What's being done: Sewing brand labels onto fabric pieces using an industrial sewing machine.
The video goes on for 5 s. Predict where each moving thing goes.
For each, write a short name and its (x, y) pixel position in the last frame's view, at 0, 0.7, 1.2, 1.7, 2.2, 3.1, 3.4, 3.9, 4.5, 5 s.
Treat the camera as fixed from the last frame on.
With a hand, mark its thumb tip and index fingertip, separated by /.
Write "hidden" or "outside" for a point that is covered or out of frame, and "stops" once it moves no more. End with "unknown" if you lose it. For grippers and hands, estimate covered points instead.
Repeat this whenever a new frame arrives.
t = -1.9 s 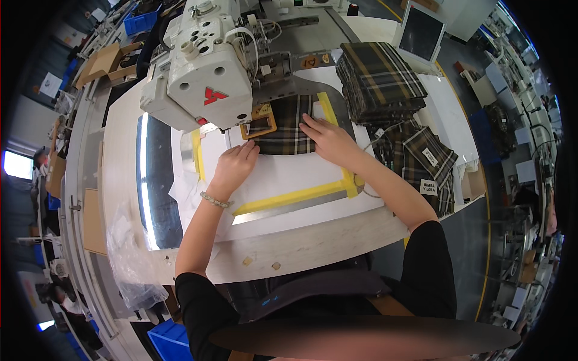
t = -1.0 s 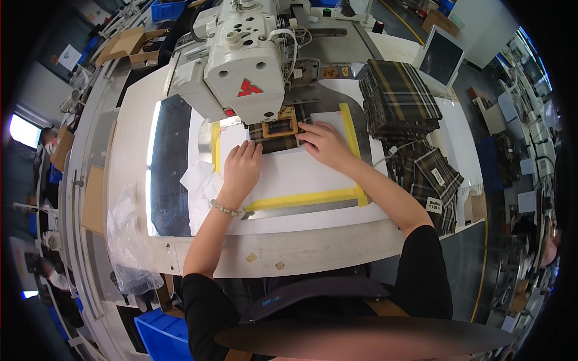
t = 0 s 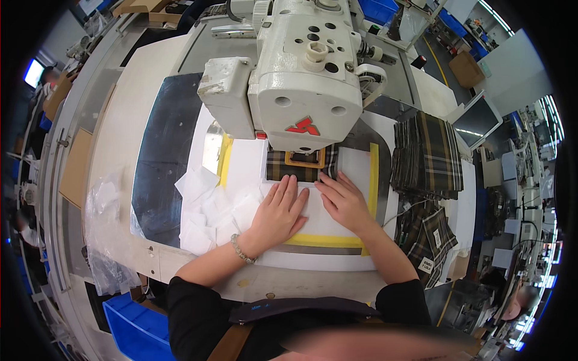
left hand: (305, 218)/(305, 189) (308, 212)/(307, 181) (307, 216)/(311, 192) (306, 216)/(304, 187) (302, 215)/(298, 182) (300, 214)/(296, 182) (297, 211)/(293, 178) (296, 207)/(291, 175) stops
right hand: (324, 196)/(319, 184) (330, 196)/(323, 186) (330, 195)/(325, 187) (328, 196)/(325, 189) (330, 194)/(326, 188) (328, 194)/(324, 186) (327, 196)/(324, 188) (329, 194)/(326, 186) (329, 193)/(327, 186) (333, 184)/(332, 174)

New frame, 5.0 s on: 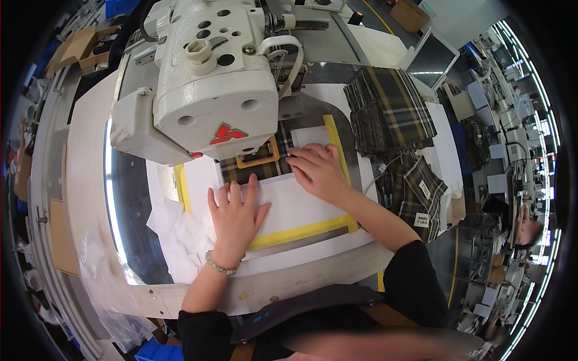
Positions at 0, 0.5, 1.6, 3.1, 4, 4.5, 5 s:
left hand: (265, 204)/(253, 175) (264, 204)/(248, 177) (265, 203)/(247, 180) (255, 195)/(241, 174) (254, 191)/(239, 170) (257, 192)/(245, 171) (259, 194)/(247, 174)
right hand: (297, 170)/(292, 161) (295, 176)/(290, 161) (299, 190)/(293, 174) (351, 215)/(354, 202) (292, 180)/(286, 170) (299, 179)/(293, 170) (299, 174)/(293, 162)

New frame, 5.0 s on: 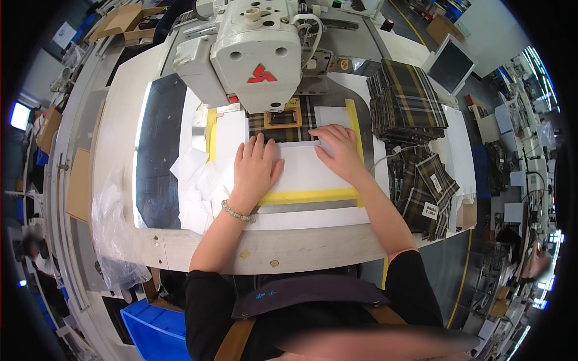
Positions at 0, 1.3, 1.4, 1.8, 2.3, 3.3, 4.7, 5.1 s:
left hand: (279, 161)/(271, 140) (284, 162)/(279, 143) (286, 163)/(282, 143) (290, 165)/(285, 141) (290, 165)/(285, 141) (283, 163)/(275, 142) unknown
right hand: (318, 148)/(314, 136) (322, 141)/(310, 135) (321, 141)/(310, 135) (320, 143)/(308, 137) (317, 142)/(309, 138) (321, 141)/(317, 138) (310, 150)/(306, 141) (307, 155)/(301, 145)

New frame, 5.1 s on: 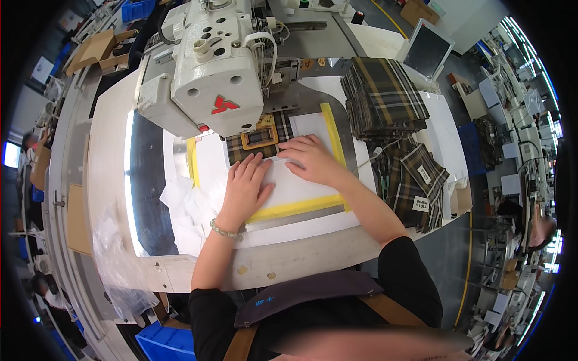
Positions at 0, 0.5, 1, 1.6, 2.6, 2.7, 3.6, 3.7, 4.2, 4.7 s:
stack of white brand labels: hidden hidden hidden hidden hidden hidden (451, 187) (451, 185) (449, 177) (478, 188)
left hand: (270, 186)/(269, 162) (258, 182)/(253, 160) (250, 164)/(230, 139) (249, 171)/(235, 144) (229, 160)/(230, 156) (228, 160)/(228, 155) (230, 159)/(229, 155) (230, 160)/(230, 155) (236, 164)/(237, 161) (245, 164)/(245, 160)
right hand: (289, 167)/(282, 157) (286, 173)/(278, 165) (285, 175)/(276, 167) (290, 172)/(282, 162) (444, 193)/(450, 185) (443, 192)/(450, 183) (442, 197)/(452, 188) (441, 191)/(448, 182) (439, 181)/(446, 176) (472, 200)/(483, 191)

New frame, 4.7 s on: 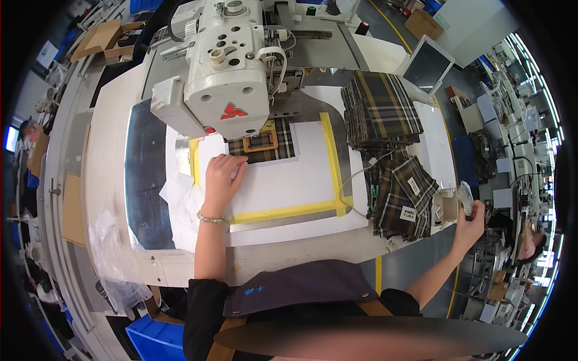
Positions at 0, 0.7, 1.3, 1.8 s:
stack of white brand labels: (465, 198) (276, 190) (277, 190) (282, 184)
left hand: (243, 165)/(244, 161) (258, 191)/(258, 185) (260, 199)/(260, 190) (267, 203)/(263, 195)
right hand: (459, 209)/(470, 201) (288, 191)/(283, 186) (289, 190)/(281, 184) (290, 191)/(290, 183)

